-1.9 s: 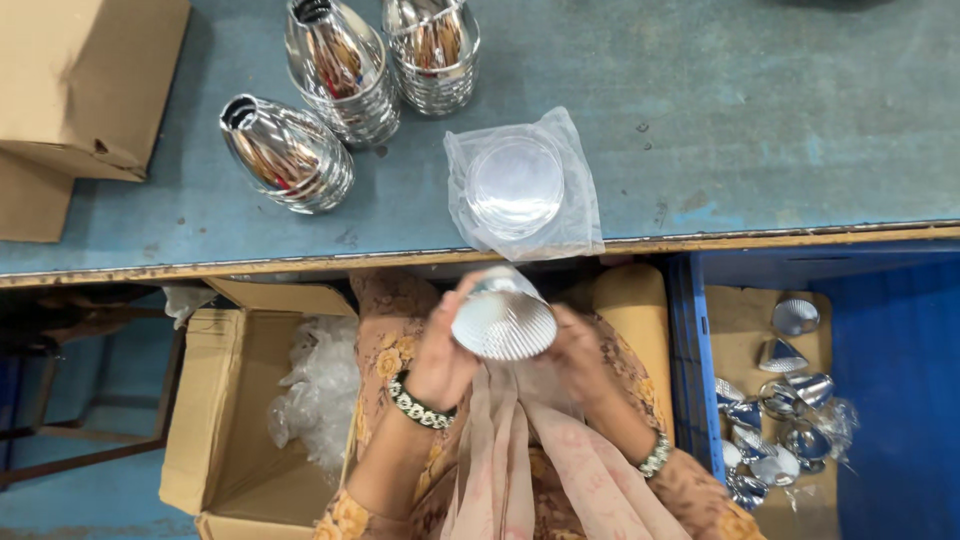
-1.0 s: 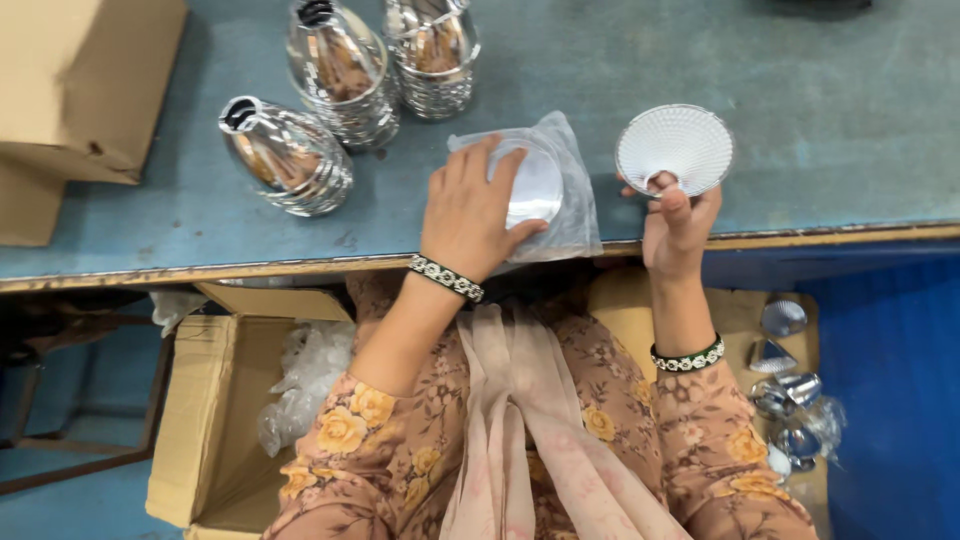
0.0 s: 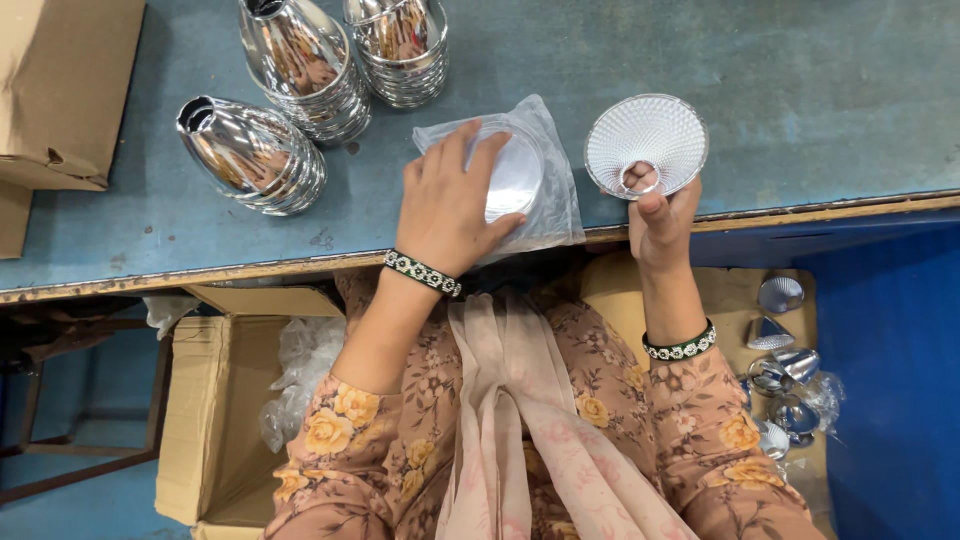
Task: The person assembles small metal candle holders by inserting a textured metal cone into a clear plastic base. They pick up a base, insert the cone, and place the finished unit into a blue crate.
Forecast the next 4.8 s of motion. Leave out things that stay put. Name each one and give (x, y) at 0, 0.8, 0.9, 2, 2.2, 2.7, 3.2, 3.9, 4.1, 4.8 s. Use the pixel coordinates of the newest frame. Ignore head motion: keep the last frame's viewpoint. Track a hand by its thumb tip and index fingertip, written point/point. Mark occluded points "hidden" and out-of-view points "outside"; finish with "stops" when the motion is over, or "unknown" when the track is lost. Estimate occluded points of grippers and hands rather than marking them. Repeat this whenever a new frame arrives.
textured silver metal cone: (645, 147) (640, 156) (639, 156) (631, 158) (629, 159) (579, 275) (558, 334) (550, 340) stops
clear plastic disc: (498, 174) (497, 171) (497, 171) (508, 187) (505, 219) (517, 292) (555, 328) (549, 330) stops
left hand: (520, 218)/(504, 130) (509, 213)/(492, 108) (513, 213)/(496, 106) (531, 248)/(486, 126) (525, 279)/(490, 156) (536, 351)/(516, 241) (553, 388)/(567, 300) (544, 391)/(566, 313) stops
right hand: (656, 206)/(645, 150) (648, 215)/(645, 151) (648, 215)/(643, 152) (638, 220)/(640, 160) (640, 214)/(634, 161) (637, 286)/(584, 245) (601, 302)/(542, 297) (579, 305)/(534, 313) (576, 305)/(533, 312) (570, 304)/(529, 309)

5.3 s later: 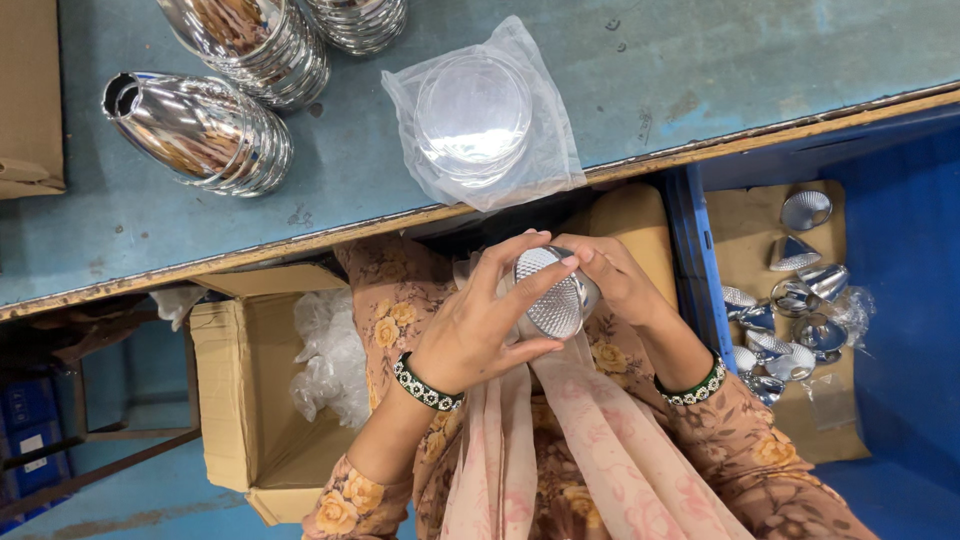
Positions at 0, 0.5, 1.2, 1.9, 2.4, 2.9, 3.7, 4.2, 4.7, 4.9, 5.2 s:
textured silver metal cone: (554, 291) (529, 269) (567, 265) (561, 268) (576, 258) (540, 245) (564, 290) (753, 283) hidden hidden hidden
clear plastic disc: (546, 294) (526, 272) (569, 276) (564, 293) (580, 276) (546, 263) (565, 296) (765, 290) hidden hidden hidden
left hand: (557, 350)/(570, 261) (539, 320)/(552, 241) (554, 294)/(530, 228) (555, 304)/(549, 234) (577, 282)/(559, 216) (541, 270)/(527, 218) (567, 293)/(557, 240) (564, 328)/(566, 289) (528, 290)/(521, 271) (533, 297)/(529, 282) (513, 288)/(515, 280)
right hand: (587, 247)/(541, 253) (543, 315)/(534, 221) (568, 292)/(557, 204) (565, 301)/(579, 276) (592, 275)/(613, 252) (589, 259)/(603, 238) (581, 280)/(586, 257) (790, 285)/(777, 284) (671, 353)/(680, 364) (668, 352)/(671, 361) (663, 350)/(663, 357)

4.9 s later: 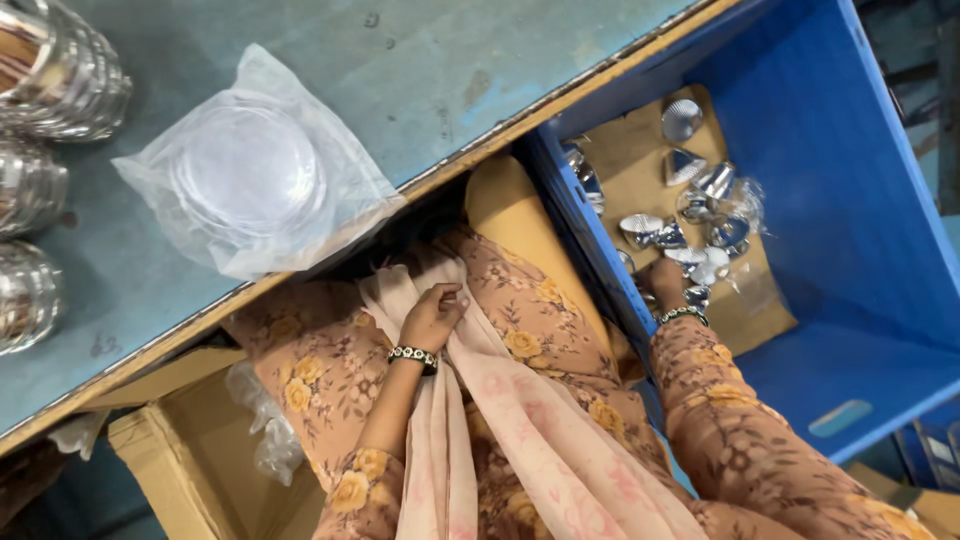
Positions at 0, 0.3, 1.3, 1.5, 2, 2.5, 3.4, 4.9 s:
left hand: (459, 302)/(451, 286) (441, 299)/(440, 289) (576, 310)/(578, 268) (576, 308)/(579, 267) (578, 308)/(584, 267) (576, 307)/(582, 266) (578, 308)/(583, 269) (586, 313)/(588, 272)
right hand: (625, 267)/(633, 272) (621, 266)/(625, 272) (626, 243)/(644, 219) (624, 232)/(640, 206) (598, 203)/(626, 172) (645, 232)/(646, 219) (610, 281)/(639, 258) (618, 227)/(637, 193)

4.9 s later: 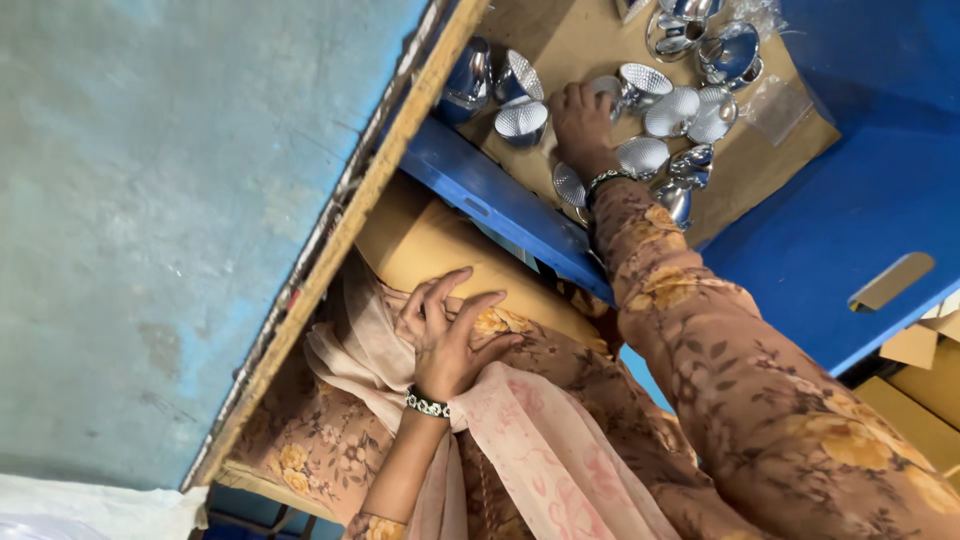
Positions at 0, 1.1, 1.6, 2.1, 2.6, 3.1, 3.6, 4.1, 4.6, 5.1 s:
textured silver metal cone: (643, 85) (643, 85) (606, 92) (510, 121) outside outside outside outside outside outside
clear plastic disc: hidden (598, 110) (603, 96) (609, 75) (430, 428) (382, 489) (364, 453) (375, 481) outside outside
left hand: (519, 343)/(499, 301) (523, 341)/(500, 301) (507, 332)/(482, 296) (471, 344)/(445, 304) (372, 463)/(397, 386) (363, 526)/(346, 431) (357, 486)/(359, 453) (386, 525)/(337, 430) outside outside
right hand: (559, 151)/(560, 99) (613, 80)/(603, 63) (657, 85)/(659, 81) (629, 58)/(634, 52) (412, 380)/(413, 370) (350, 398)/(330, 360) (377, 360)/(338, 393) (351, 380)/(336, 394) (370, 508)/(342, 406) (362, 477)/(340, 413)

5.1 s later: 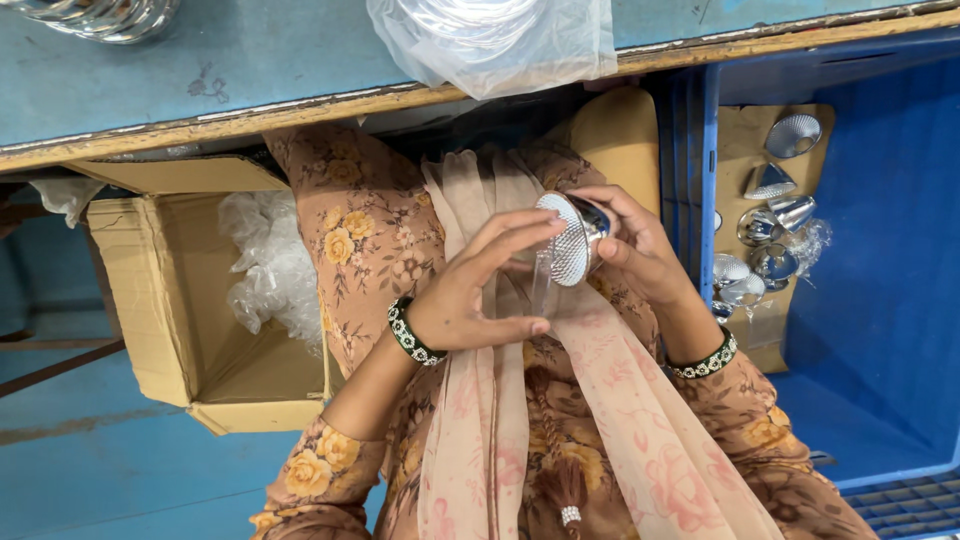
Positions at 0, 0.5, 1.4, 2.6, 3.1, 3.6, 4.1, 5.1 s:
textured silver metal cone: (574, 237) (574, 249) (567, 244) (556, 226) (555, 231) (545, 238) (545, 248) (749, 270)
clear plastic disc: (543, 274) (554, 255) (551, 248) (559, 243) (559, 253) (548, 248) (552, 266) (745, 270)
left hand: (546, 329)/(561, 225) (545, 302)/(571, 236) (560, 303)/(565, 219) (544, 264)/(521, 184) (541, 267)/(533, 189) (533, 258)/(535, 197) (552, 272)/(555, 216) (513, 233)/(516, 217)
right hand: (601, 244)/(573, 194) (601, 244)/(574, 209) (592, 240)/(569, 205) (558, 249)/(558, 170) (556, 257)/(563, 231) (587, 247)/(590, 199) (566, 269)/(572, 238) (776, 270)/(774, 271)

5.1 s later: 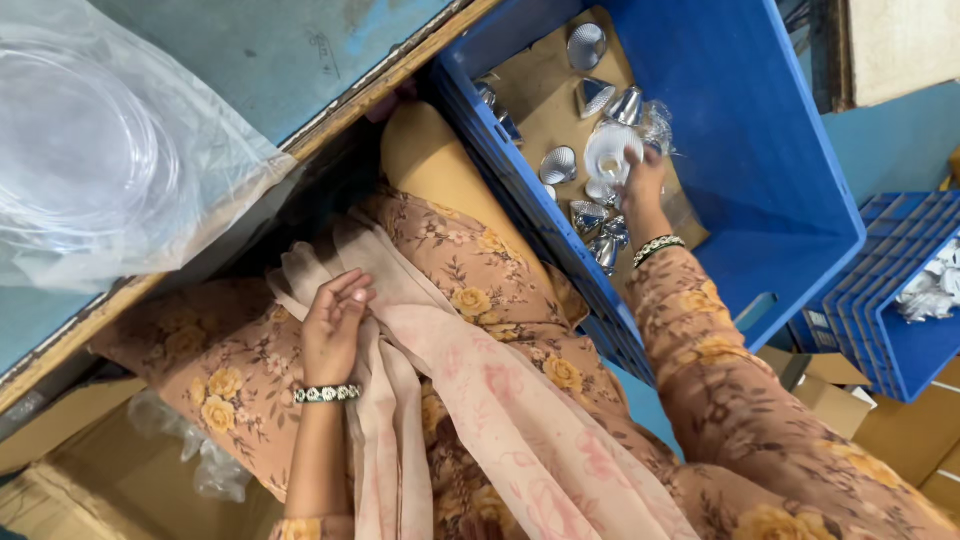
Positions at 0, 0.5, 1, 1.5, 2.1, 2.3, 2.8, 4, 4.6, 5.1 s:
textured silver metal cone: hidden hidden outside outside outside outside (375, 310) (401, 201) (346, 255) (333, 277)
clear plastic disc: (63, 138) (63, 138) (63, 138) (63, 138) (63, 138) (63, 138) (63, 138) (207, 287) (275, 334) (297, 310)
left hand: (361, 294)/(359, 273) (331, 285)/(336, 273) (352, 279)/(353, 266) (263, 333)/(244, 306) outside outside (228, 349)/(359, 300) (271, 363)/(72, 240) (314, 391)/(195, 291) (307, 395)/(195, 297)
right hand: (635, 138)/(636, 137) (600, 176)/(605, 177) (584, 180)/(599, 183) (592, 6)/(578, 32) (452, 91)/(446, 106) (444, 91)/(440, 106) (386, 361)/(292, 277) (438, 219)/(380, 158) (346, 322)/(313, 210) (336, 364)/(275, 278)

